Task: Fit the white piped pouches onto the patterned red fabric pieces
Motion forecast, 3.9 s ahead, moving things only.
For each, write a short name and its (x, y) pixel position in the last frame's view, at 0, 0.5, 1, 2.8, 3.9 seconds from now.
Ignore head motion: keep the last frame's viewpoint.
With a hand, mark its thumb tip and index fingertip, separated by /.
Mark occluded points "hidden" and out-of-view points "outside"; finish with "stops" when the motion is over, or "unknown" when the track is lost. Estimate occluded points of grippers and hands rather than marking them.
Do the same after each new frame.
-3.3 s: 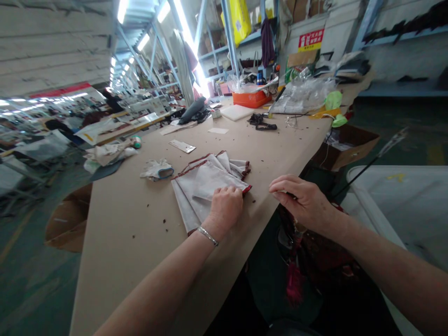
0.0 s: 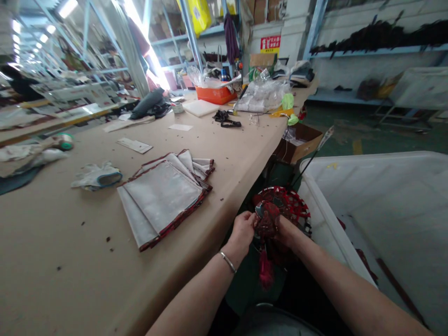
red patterned pouch with white lining: (267, 220) (264, 239) (258, 218) hidden (279, 254)
red patterned pouch with white lining: (164, 192) (164, 192) (164, 192) (164, 192) (152, 202)
left hand: (258, 216)/(255, 225) (257, 232)/(260, 240) (250, 225)/(252, 221) (167, 236)/(172, 238) (150, 229)/(155, 231)

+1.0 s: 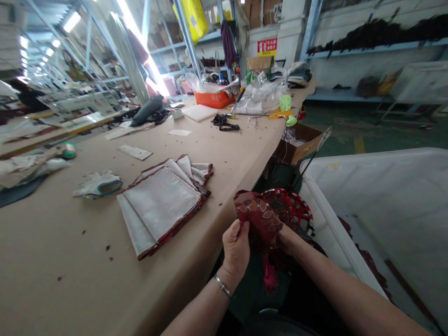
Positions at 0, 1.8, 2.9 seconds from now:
red patterned pouch with white lining: (259, 218) hidden (279, 256)
red patterned pouch with white lining: (162, 200) (162, 200) (151, 205)
left hand: (250, 227)/(252, 223) (166, 241)/(171, 242) (148, 234)/(153, 236)

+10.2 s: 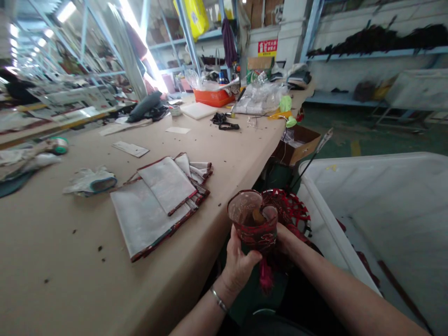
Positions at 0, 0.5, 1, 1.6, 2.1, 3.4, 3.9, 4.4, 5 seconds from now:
red patterned pouch with white lining: (253, 224) (268, 220) (296, 211) (241, 290) (241, 290) (241, 290) (241, 290) hidden hidden
red patterned pouch with white lining: (167, 185) (167, 185) (167, 185) (164, 185) (156, 196) (290, 290) (264, 223) (267, 223) (251, 226)
left hand: (259, 242)/(248, 220) (246, 227)/(245, 224) (167, 215)/(173, 205) (169, 212)/(173, 214) (159, 227)/(163, 229) (273, 239)/(265, 244) (255, 214)/(253, 220) (251, 228)/(247, 213) (236, 227)/(236, 225)

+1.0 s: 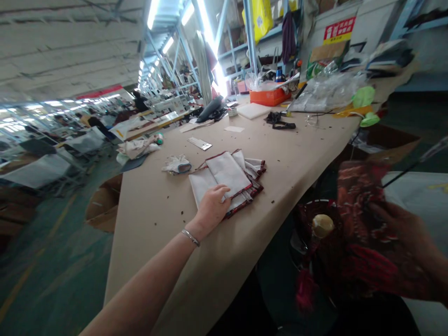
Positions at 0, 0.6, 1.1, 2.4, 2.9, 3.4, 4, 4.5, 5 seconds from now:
red patterned pouch with white lining: (371, 229) (333, 276) (333, 276) (333, 276) (333, 276) hidden hidden hidden hidden
red patterned pouch with white lining: (228, 173) (226, 173) (225, 180) (379, 306) (323, 230) (331, 231) (307, 229) (354, 211) (348, 250)
left hand: (227, 198)/(231, 192) (229, 196)/(230, 199) (227, 205)/(229, 209) (349, 247)/(333, 249) (309, 218)/(306, 224) (307, 230)/(302, 215) (290, 225)/(289, 223) (293, 217)/(295, 207) (204, 229)/(208, 222)
right hand: (368, 204)/(365, 206) (313, 203)/(303, 198) (240, 197)/(236, 194) unknown

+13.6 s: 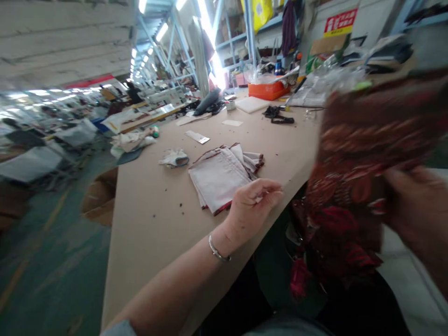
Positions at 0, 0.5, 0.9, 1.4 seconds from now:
red patterned pouch with white lining: (364, 168) (339, 210) (311, 258) (311, 258)
left hand: (276, 193)/(278, 191) (220, 215)/(222, 210) (220, 210)/(222, 210) (219, 209)/(222, 214)

